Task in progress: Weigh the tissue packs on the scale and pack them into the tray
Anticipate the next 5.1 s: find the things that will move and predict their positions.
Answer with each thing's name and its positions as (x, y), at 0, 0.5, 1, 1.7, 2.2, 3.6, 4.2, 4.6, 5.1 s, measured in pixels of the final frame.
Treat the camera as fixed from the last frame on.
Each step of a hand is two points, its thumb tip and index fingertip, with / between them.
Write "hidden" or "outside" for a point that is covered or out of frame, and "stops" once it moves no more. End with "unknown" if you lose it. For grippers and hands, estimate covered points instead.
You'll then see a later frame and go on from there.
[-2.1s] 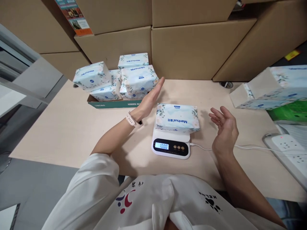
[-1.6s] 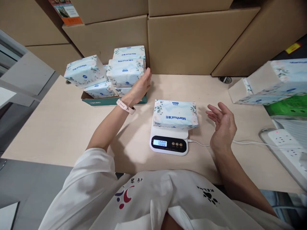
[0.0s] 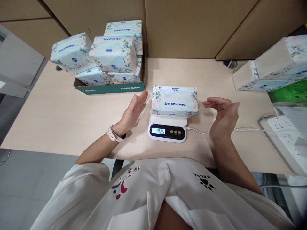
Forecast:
floral Manhua tissue pack: (175, 101) (175, 101) (171, 96) (106, 31) stops
floral Manhua tissue pack: (284, 58) (284, 58) (284, 58) (284, 58) hidden (174, 101) stops
left hand: (136, 92)/(151, 92) (142, 96)/(143, 105) (152, 110)/(154, 85) (72, 23)/(58, 14) (203, 41)/(208, 38) (121, 99)/(137, 88) (122, 99)/(143, 91) (123, 99)/(144, 91) (125, 100)/(144, 92)
right hand: (240, 101)/(208, 100) (245, 99)/(205, 109) (197, 106)/(187, 101) (175, 19)/(174, 17) unknown

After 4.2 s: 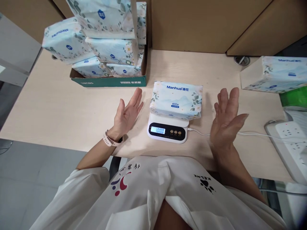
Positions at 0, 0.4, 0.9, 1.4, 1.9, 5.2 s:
floral Manhua tissue pack: (106, 14) (106, 14) (106, 14) (106, 14) (106, 14) (95, 10)
left hand: (119, 95)/(144, 86) (121, 95)/(145, 87) (123, 96)/(145, 88) (124, 96)/(146, 89) (125, 98)/(148, 90) outside
right hand: (242, 112)/(231, 85) (241, 111)/(227, 85) (242, 111)/(226, 86) (241, 111)/(224, 86) (236, 110)/(208, 97) outside

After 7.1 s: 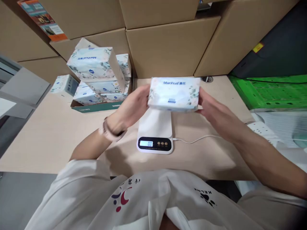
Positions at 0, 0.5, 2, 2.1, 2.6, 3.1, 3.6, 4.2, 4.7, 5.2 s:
floral Manhua tissue pack: (174, 94) (159, 117) (159, 117) (159, 117) (159, 117) (159, 117) (159, 117) (159, 117) (158, 119) (111, 116)
left hand: (156, 84)/(170, 83) (129, 114)/(141, 111) (115, 118)/(131, 112) (115, 118)/(130, 113) (117, 119)/(129, 117) (118, 121)/(130, 118) (122, 124)/(132, 120) (124, 125)/(133, 118) (133, 137)/(137, 116) (90, 124)/(96, 111)

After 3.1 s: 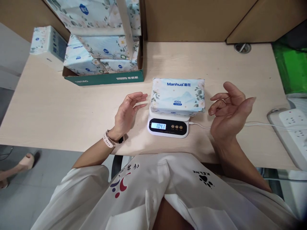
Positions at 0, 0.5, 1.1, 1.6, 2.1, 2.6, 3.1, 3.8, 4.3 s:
floral Manhua tissue pack: (89, 13) (89, 13) (89, 13) (89, 13) (89, 13) (89, 13) outside (176, 96) (176, 96)
floral Manhua tissue pack: (178, 96) (178, 96) (178, 96) (176, 98) (119, 89) (98, 94) stops
left hand: (128, 97)/(141, 95) (134, 101)/(144, 98) (135, 103)/(144, 95) (147, 118)/(151, 93) (91, 98)/(97, 82) (6, 11)/(19, 10) unknown
right hand: (260, 93)/(221, 85) (250, 92)/(220, 84) (238, 91)/(213, 84) (217, 94)/(199, 89) (138, 92)/(143, 75) (128, 12)/outside (139, 4)/outside (204, 118)/(204, 92) (245, 111)/(232, 89)

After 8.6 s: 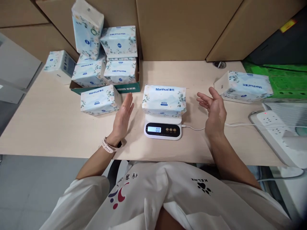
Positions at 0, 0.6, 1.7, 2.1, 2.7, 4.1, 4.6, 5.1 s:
floral Manhua tissue pack: (244, 87) (244, 87) (244, 87) (244, 87) (244, 87) (245, 72) (254, 69) (254, 69)
floral Manhua tissue pack: (164, 101) (164, 101) (164, 101) (164, 101) (164, 101) (214, 69) (212, 67) (212, 67)
left hand: (122, 105)/(131, 91) (122, 105)/(137, 94) (122, 105)/(137, 95) (123, 105)/(138, 95) (123, 105)/(138, 95) (211, 74)/(210, 57) (206, 65)/(206, 47) (74, 104)/(93, 98)
right hand: (215, 100)/(206, 88) (216, 103)/(203, 92) (214, 105)/(199, 94) (210, 106)/(196, 95) (210, 107)/(195, 96) (225, 80)/(246, 62) (223, 56)/(220, 51) (102, 86)/(105, 93)

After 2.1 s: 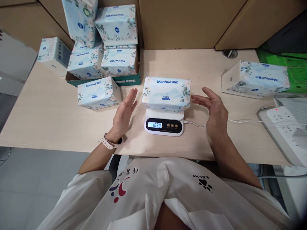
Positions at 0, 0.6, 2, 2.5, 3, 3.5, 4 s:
floral Manhua tissue pack: (257, 79) (257, 79) (260, 61) (272, 57) stops
floral Manhua tissue pack: (99, 93) (99, 93) (99, 93) (99, 93) (99, 96) (164, 93) (169, 92)
floral Manhua tissue pack: (166, 93) (166, 93) (224, 58) (221, 56) stops
left hand: (121, 100)/(137, 88) (121, 100)/(137, 88) (220, 64)/(220, 44) (217, 51)/(219, 28) (69, 98)/(90, 92) (140, 101)/(147, 78) (121, 88)/(141, 87)
right hand: (217, 101)/(201, 88) (217, 101)/(201, 89) (235, 71)/(262, 49) (238, 40)/(235, 34) (98, 77)/(103, 86) (202, 101)/(188, 83) (217, 89)/(195, 85)

